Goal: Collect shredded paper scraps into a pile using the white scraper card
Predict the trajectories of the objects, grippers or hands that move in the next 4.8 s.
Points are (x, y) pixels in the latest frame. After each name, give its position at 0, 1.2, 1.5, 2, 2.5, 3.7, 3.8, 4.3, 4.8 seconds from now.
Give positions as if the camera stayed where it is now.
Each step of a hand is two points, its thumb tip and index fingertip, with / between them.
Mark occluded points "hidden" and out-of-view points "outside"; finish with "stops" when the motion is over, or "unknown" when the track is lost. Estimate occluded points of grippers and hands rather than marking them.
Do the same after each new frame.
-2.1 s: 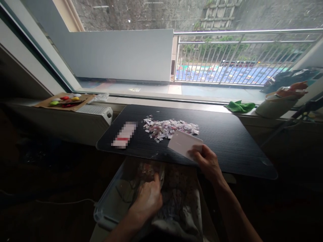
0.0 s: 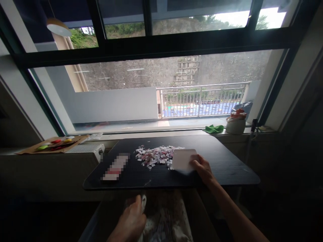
clear plastic bin: (112, 218) (110, 218) (103, 229) (98, 239) (102, 231) (120, 236) (118, 234) (120, 231) (118, 233)
patterned fabric-lined basket: (165, 218) (159, 222) (159, 224) (162, 219) (159, 216) (181, 223) (179, 223) (178, 223) (177, 227)
left hand: (139, 215)/(142, 199) (134, 213)/(138, 203) (135, 214)/(139, 202) (136, 217)/(140, 203) (132, 218)/(138, 200) (155, 228)/(157, 211) (154, 226)/(156, 209) (152, 224)/(154, 205) (151, 223)/(155, 209)

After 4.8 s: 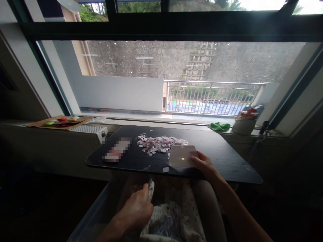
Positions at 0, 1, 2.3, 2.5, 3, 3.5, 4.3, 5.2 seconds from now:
white scraper card: (183, 156) (186, 151) (185, 156) (197, 143) (199, 150) (199, 149) (192, 153) (188, 162)
pile of shredded paper scraps: (159, 144) (157, 144) (159, 145) (161, 144) (165, 144) (163, 143) stops
clear plastic bin: (115, 208) (115, 207) (109, 217) (109, 215) (122, 203) (122, 206) (123, 210) (142, 211)
patterned fabric-lined basket: (172, 211) (172, 211) (171, 216) (172, 218) (173, 206) (173, 211) (173, 218) (199, 231)
left hand: (147, 204)/(151, 193) (146, 205)/(150, 194) (147, 204)/(149, 197) (146, 207)/(149, 195) (148, 213)/(145, 193) unknown
right hand: (190, 157)/(188, 154) (194, 155)/(192, 151) (194, 157)/(192, 153) (204, 147)/(203, 144) (205, 153)/(205, 153) (204, 152)/(206, 153) (200, 156)/(200, 157) (197, 163)/(196, 164)

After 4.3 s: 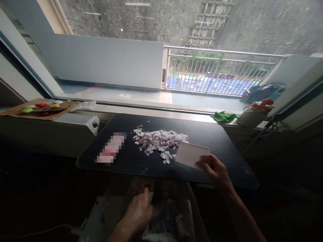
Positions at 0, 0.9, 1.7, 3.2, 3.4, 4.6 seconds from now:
white scraper card: (192, 155) (187, 164) (182, 162) (177, 160) (171, 160) (167, 160)
clear plastic bin: (123, 208) (140, 210) (139, 210) (139, 208) (138, 209) (135, 210)
patterned fabric-lined basket: (169, 213) (192, 228) (189, 221) (187, 219) (187, 219) (185, 218)
left hand: (146, 205)/(148, 192) (169, 219)/(169, 197) (167, 211)/(167, 196) (166, 209)/(167, 199) (167, 209)/(167, 200) (163, 211)/(164, 195)
right hand: (200, 160)/(200, 160) (196, 168)/(196, 167) (190, 166)/(189, 164) (185, 165)/(184, 164) (180, 164)/(180, 163) (177, 165)/(176, 164)

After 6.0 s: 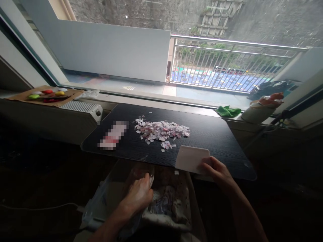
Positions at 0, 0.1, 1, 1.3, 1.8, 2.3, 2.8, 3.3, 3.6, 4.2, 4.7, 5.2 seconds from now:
white scraper card: (193, 160) (193, 161) (178, 149) (178, 145) (181, 151) (186, 152) (182, 157) (182, 148) (179, 149) (183, 151) (177, 158) (168, 163)
clear plastic bin: (124, 196) (124, 196) (122, 197) (121, 198) (123, 200) (123, 200) (122, 200) (123, 201) (125, 199) (130, 200) stops
patterned fabric-lined basket: (169, 199) (170, 199) (168, 199) (169, 200) (171, 199) (170, 200) (169, 198) (171, 200) (173, 205) (178, 207) stops
left hand: (146, 190)/(148, 184) (148, 190)/(150, 185) (147, 188)/(150, 183) (147, 188)/(149, 183) (148, 189)/(150, 184) (147, 188)/(149, 186) (147, 189)/(148, 184) (149, 191)/(151, 184) (151, 196)/(153, 183) (155, 201)/(157, 181) stops
right hand: (202, 163)/(200, 161) (202, 163)/(200, 160) (186, 152)/(186, 152) (186, 149)/(186, 149) (187, 155)/(187, 154) (193, 156)/(192, 155) (190, 159)/(189, 158) (189, 153)/(189, 152) (185, 156)/(186, 154) (187, 159)/(189, 157) (182, 167)/(183, 163) (177, 170)/(177, 167)

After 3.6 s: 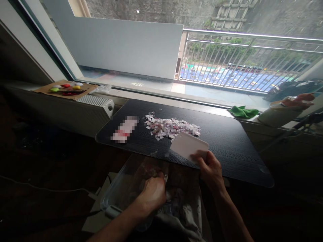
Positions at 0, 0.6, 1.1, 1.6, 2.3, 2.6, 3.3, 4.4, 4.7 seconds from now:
white scraper card: (189, 147) (193, 150) (186, 156) (177, 160) (192, 146) (199, 145) (204, 142) (199, 157) (203, 156)
patterned fabric-lined basket: (181, 202) (185, 205) (185, 204) (185, 205) (175, 196) stops
left hand: (159, 190)/(161, 179) (163, 196)/(164, 177) (165, 196)/(166, 175) (165, 195)/(165, 175) (153, 186)/(155, 174) (154, 184)/(156, 181) (154, 183)/(155, 184) (154, 183)/(155, 181) (154, 183)/(156, 181)
right hand: (196, 155)/(196, 153) (198, 159)/(199, 156) (192, 165)/(192, 162) (187, 168)/(186, 165) (200, 153)/(199, 150) (206, 153)/(207, 151) (211, 151)/(211, 149) (208, 161)/(207, 160) (209, 162)/(210, 161)

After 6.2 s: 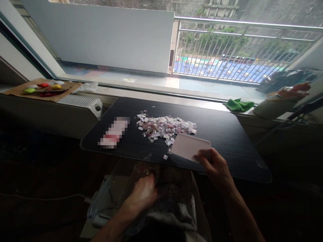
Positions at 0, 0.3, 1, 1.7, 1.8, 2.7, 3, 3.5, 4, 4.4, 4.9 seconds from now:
white scraper card: (191, 148) (179, 152) (176, 151) (187, 155) (194, 148) (182, 150) (178, 148) (185, 148) (196, 151) (193, 150) (198, 150)
clear plastic bin: (125, 199) (126, 201) (124, 201) (122, 200) (122, 200) (131, 202) (132, 199) (130, 198) stops
patterned fabric-lined basket: (174, 200) (175, 201) (173, 200) (172, 198) (172, 198) (182, 207) (182, 204) (181, 203) stops
left hand: (151, 189)/(153, 185) (151, 191)/(155, 178) (149, 193)/(152, 177) (148, 190)/(151, 181) (149, 191)/(152, 182) (158, 200)/(160, 177) (159, 200)/(160, 177) (158, 197)/(159, 179) (157, 195)/(159, 183) (157, 196)/(159, 180) (157, 195)/(159, 184)
right hand: (197, 155)/(198, 154) (189, 157)/(189, 157) (188, 158)/(187, 157) (198, 159)/(196, 157) (201, 156)/(200, 154) (188, 158)/(189, 156) (185, 155)/(187, 155) (192, 155)/(194, 154) (201, 159)/(202, 158) (199, 157)/(200, 156) (204, 156)/(206, 155)

